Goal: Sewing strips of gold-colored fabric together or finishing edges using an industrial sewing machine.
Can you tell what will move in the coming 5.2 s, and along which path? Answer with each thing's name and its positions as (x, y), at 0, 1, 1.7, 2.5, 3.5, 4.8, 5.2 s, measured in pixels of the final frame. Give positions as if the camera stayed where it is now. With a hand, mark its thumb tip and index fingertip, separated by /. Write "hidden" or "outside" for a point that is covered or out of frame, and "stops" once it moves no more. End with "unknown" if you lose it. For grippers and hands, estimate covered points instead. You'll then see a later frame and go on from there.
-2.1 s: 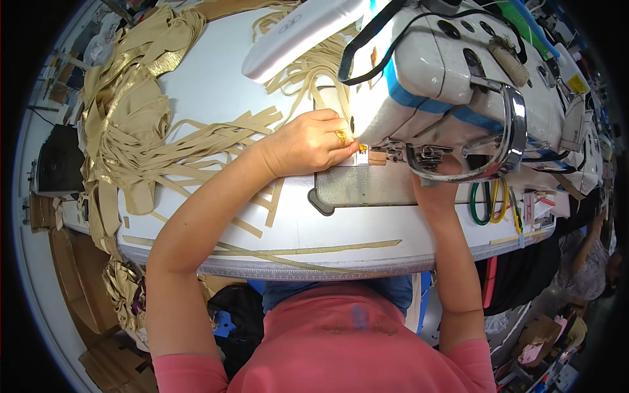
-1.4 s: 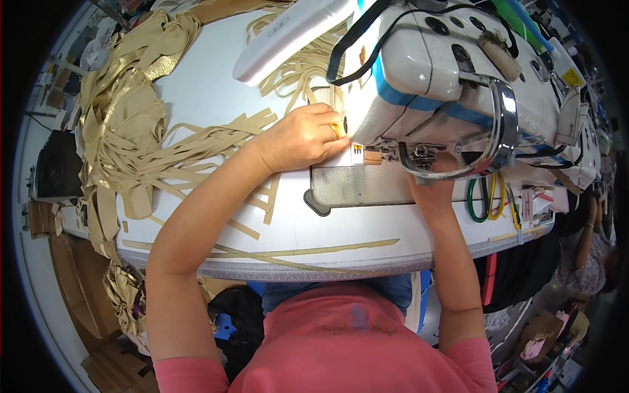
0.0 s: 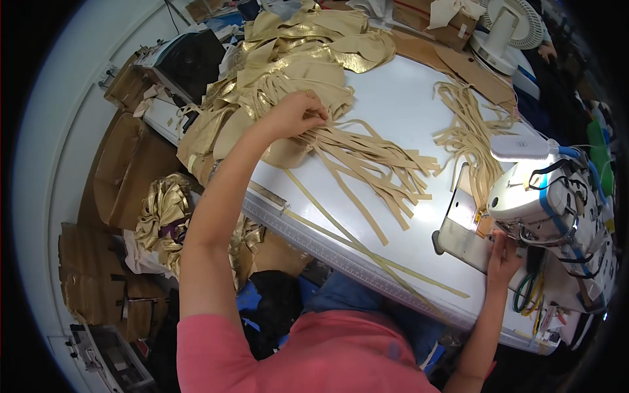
narrow gold fabric strip: (327, 126) (425, 254) (428, 256) (440, 264) (455, 262) (448, 217) (465, 236)
left hand: (321, 121)/(325, 117) (418, 254)/(418, 250) (420, 253)/(417, 249) (440, 268)/(443, 261) (449, 262)/(454, 256) (438, 197)/(440, 193) (453, 237)/(462, 233)
right hand: (500, 234)/(495, 233) (430, 261)/(431, 256) (449, 256)/(441, 250) (453, 266)/(458, 263) (464, 265)/(464, 262) (467, 248)/(469, 240) (465, 249)/(469, 241)

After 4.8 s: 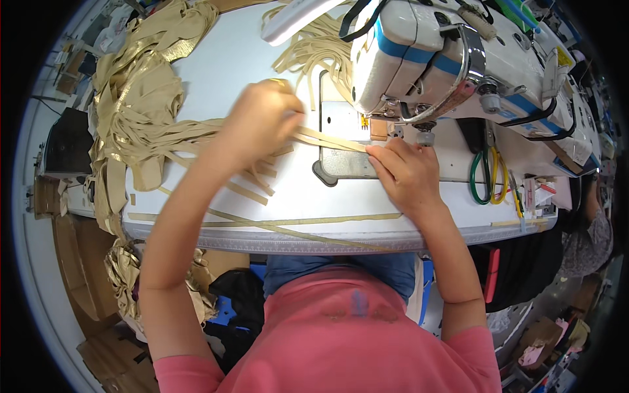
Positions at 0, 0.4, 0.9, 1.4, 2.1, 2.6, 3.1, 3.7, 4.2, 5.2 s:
narrow gold fabric strip: (324, 140) (362, 149) (359, 130) (358, 129) (357, 126) (356, 121) (356, 118) (358, 112) (339, 71) hidden
left hand: (299, 126)/(299, 120) (346, 157)/(355, 148) (348, 133)/(349, 127) (348, 132)/(348, 128) (349, 132)/(344, 126) (342, 131)/(351, 124) (344, 127)/(350, 121) (345, 123)/(350, 117) (325, 70)/(336, 64) (171, 139)/(170, 133)
right hand: (373, 160)/(369, 151) (372, 163)/(369, 152) (375, 154)/(370, 139) (375, 152)/(370, 135) (403, 143)/(406, 140) (407, 144)/(413, 142) (407, 144)/(409, 135) (410, 142)/(413, 139) (417, 135)/(422, 122) (351, 158)/(348, 160)

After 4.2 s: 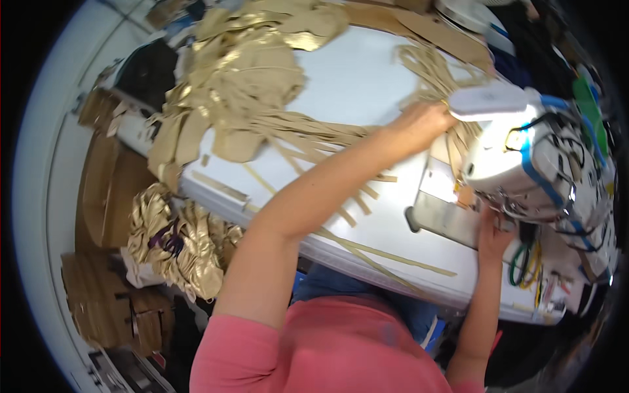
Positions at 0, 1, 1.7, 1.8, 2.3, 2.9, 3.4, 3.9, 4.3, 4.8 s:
narrow gold fabric strip: hidden (282, 116) (396, 218) (398, 221) (406, 237) (413, 244) (438, 252) (436, 243) (389, 243) (445, 213)
left hand: (441, 126)/(451, 125) (277, 120)/(277, 113) (384, 216)/(385, 218) (387, 221)/(387, 220) (391, 232)/(393, 228) (418, 246)/(423, 236) (429, 258)/(433, 247) (432, 250)/(430, 237) (400, 211)/(396, 206) (439, 209)/(432, 206)
right hand: (486, 209)/(494, 200) (443, 214)/(440, 214) (408, 221)/(404, 218) (410, 224)/(407, 223) (418, 235)/(408, 231) (431, 247)/(436, 245) (449, 250)/(450, 248) (446, 244)/(446, 242) (441, 245)/(442, 247) (452, 236)/(455, 225)

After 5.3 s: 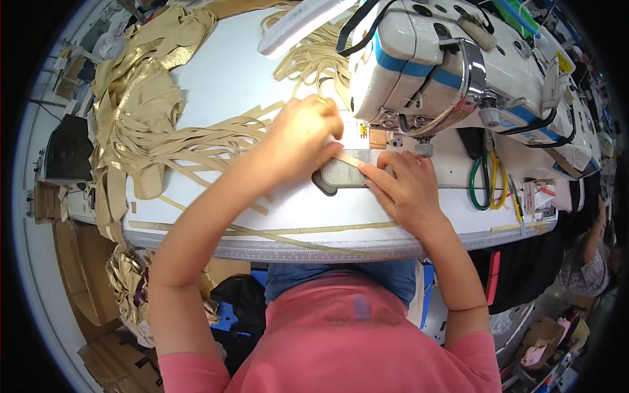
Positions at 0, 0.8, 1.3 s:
narrow gold fabric strip: (347, 159) (360, 140) (356, 138)
left hand: (337, 156)/(331, 148) (349, 143)/(350, 140) (347, 142)/(344, 140)
right hand: (371, 183)/(361, 168) (373, 165)/(368, 147) (372, 162)/(365, 143)

